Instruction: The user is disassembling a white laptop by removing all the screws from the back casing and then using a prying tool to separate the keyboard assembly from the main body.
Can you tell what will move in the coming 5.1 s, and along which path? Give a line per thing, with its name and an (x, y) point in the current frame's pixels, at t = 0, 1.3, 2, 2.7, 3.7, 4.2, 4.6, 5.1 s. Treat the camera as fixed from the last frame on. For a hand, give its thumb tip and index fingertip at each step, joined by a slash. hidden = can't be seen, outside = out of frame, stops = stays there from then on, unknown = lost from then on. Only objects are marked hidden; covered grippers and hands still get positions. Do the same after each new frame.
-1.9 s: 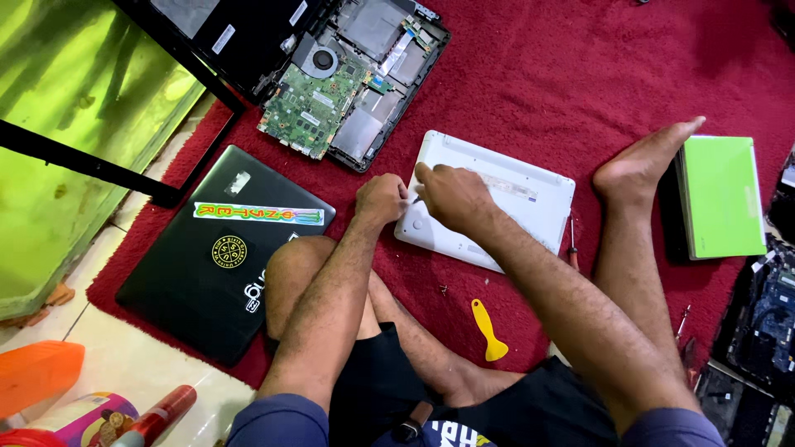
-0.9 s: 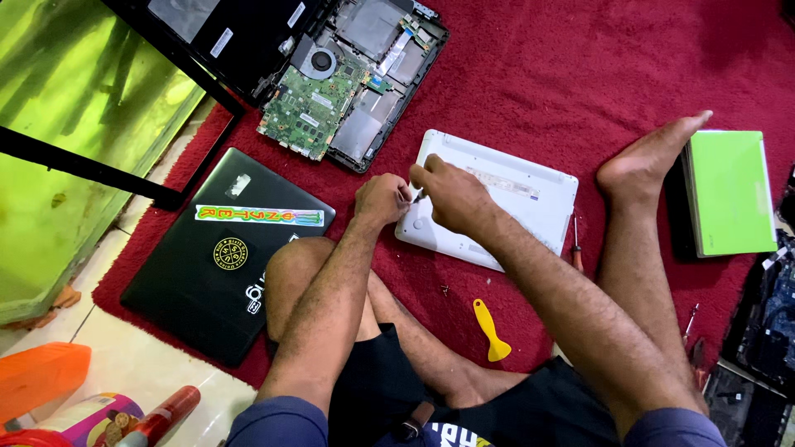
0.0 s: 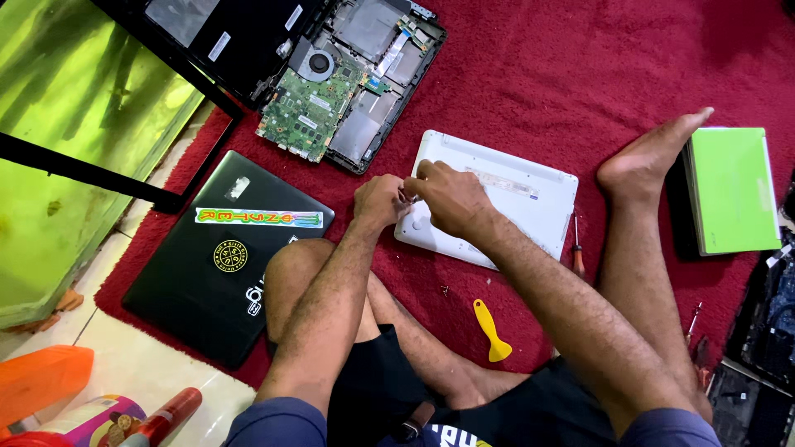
black and silver precision screwdriver: (415, 196) (564, 216) (518, 161) (491, 150) (491, 143) stops
left hand: (406, 201)/(408, 201) (457, 269)/(449, 270) (458, 225)/(457, 220) (448, 224)/(448, 215) stops
right hand: (426, 200)/(414, 193) (574, 222)/(578, 211) (524, 162)/(526, 155) (498, 146)/(509, 151) (491, 147)/(492, 124) (493, 142)/(494, 124) (501, 141)/(492, 130) (503, 142)/(493, 131)

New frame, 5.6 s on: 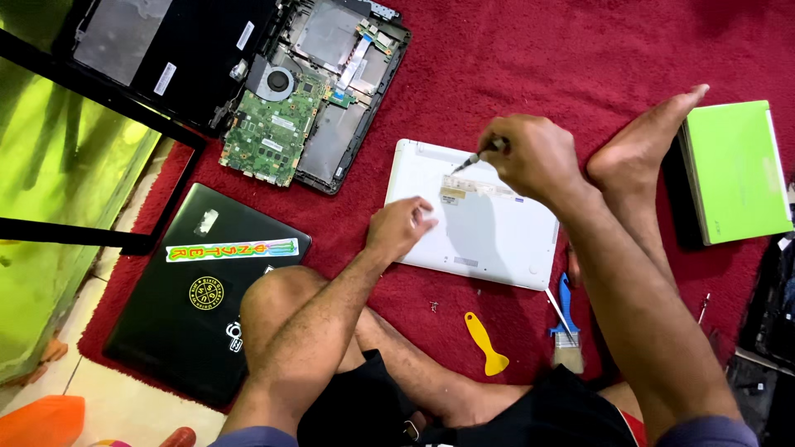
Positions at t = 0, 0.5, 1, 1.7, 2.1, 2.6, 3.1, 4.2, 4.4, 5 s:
black and silver precision screwdriver: (482, 154) (540, 173) (537, 174) (531, 167) (536, 164) (537, 165) (531, 171) (535, 167) (532, 168) (504, 219)
left hand: (431, 226)/(431, 211) (450, 263)/(447, 270) (438, 301)/(432, 295) (442, 244)/(445, 234) (441, 243)/(443, 233) (441, 243)/(443, 232) (441, 241)/(442, 231) (440, 241)/(442, 230) (441, 242)/(443, 231) (456, 240)/(456, 230)
right hand: (486, 159)/(484, 144) (548, 172)/(550, 165) (547, 174)/(548, 168) (540, 158)/(528, 146) (536, 170)/(541, 149) (539, 169)/(540, 151) (544, 163)/(541, 157) (539, 178)/(541, 152) (541, 168)/(534, 154) (516, 222)/(511, 206)

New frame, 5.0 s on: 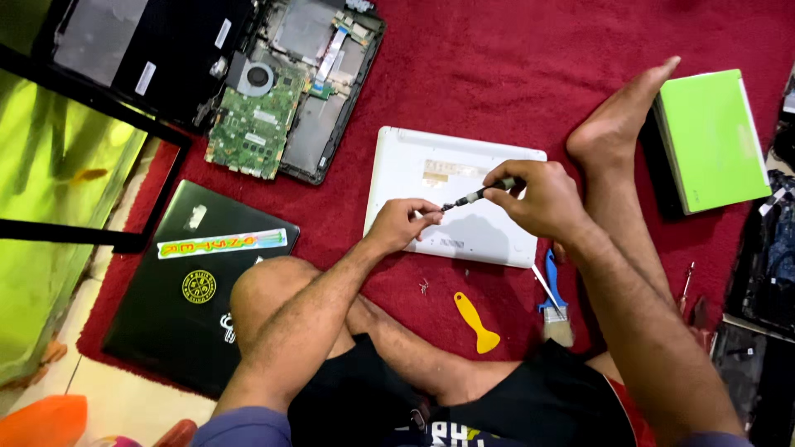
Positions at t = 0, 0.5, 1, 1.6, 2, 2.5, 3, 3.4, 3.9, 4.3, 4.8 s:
black and silver precision screwdriver: (481, 194) (456, 163) (397, 121) (391, 122) (387, 123) (381, 123) (383, 117) stops
left hand: (438, 220)/(439, 211) (430, 292)/(429, 286) (439, 241)/(441, 236) (429, 225)/(430, 214) (431, 228)/(430, 216) (427, 221)/(427, 211) stops
right hand: (492, 196)/(486, 181) (466, 165)/(463, 151) (403, 119)/(403, 114) (398, 112)/(404, 108) (392, 119)/(393, 116) (384, 121)/(379, 93) (382, 126)/(379, 93) (382, 114)/(372, 97) (390, 115)/(373, 99) stops

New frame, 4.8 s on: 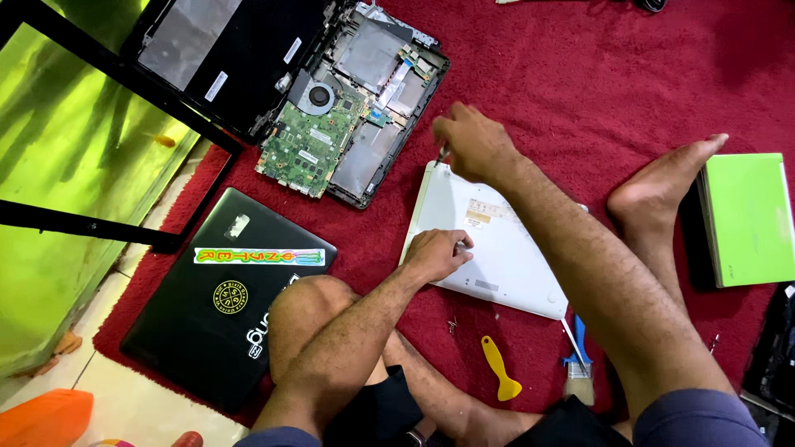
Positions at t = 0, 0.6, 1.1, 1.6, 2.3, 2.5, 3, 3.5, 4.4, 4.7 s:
white laptop: (491, 240) (491, 240) (491, 240) (491, 240) (491, 240) (491, 240) (491, 240) (491, 240) (504, 242) (533, 246)
black and silver precision screwdriver: (443, 151) (444, 153) hidden hidden (504, 194) (537, 224) (558, 308) (543, 359) hidden hidden
left hand: (469, 255)/(468, 247) (467, 254)/(467, 247) (467, 253)/(466, 246) (466, 250)/(466, 243) (453, 208)/(451, 201) (475, 230)/(470, 217) (487, 294)/(487, 290) (452, 320)/(451, 310) (434, 233)/(404, 227) (462, 253)/(435, 262)
right hand: (446, 153)/(439, 137) (447, 155)/(447, 136) (441, 153)/(446, 135) (437, 154)/(443, 136) (505, 192)/(507, 182) (537, 223)/(539, 210) (762, 168)/(760, 144) (534, 362)/(544, 360) (542, 304)/(515, 301) (558, 270)/(577, 272)

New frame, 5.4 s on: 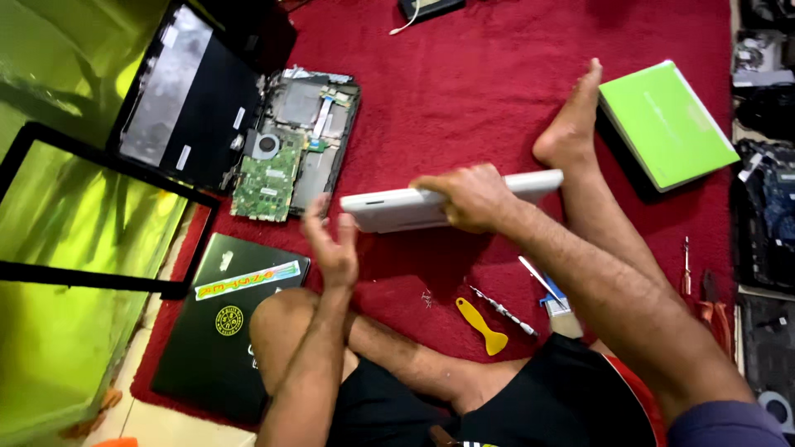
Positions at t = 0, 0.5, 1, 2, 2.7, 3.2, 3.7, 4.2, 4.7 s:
white laptop: (447, 205) (444, 202) (443, 203) (441, 192) (440, 201) (413, 182) (421, 189) (430, 188) (439, 185)
yellow plastic pry tool: (482, 328) (482, 328) (475, 324) (409, 158) (414, 137) (384, 162) (350, 191) (341, 204) (455, 195)
left hand: (345, 215)/(321, 196) (358, 199)/(353, 194) (355, 204)/(353, 196) (355, 205)/(321, 185) (357, 223)/(365, 233) (348, 217)/(363, 215) (343, 215)/(349, 209) (350, 215)/(340, 202) (351, 217)/(332, 202)
right hand: (445, 206)/(419, 185) (536, 201)/(529, 204) (473, 334)/(488, 321) (405, 173)/(408, 169) (415, 145)/(431, 142) (369, 181)/(362, 180) (348, 210)/(353, 204) (345, 211)/(349, 211) (467, 201)/(461, 202)

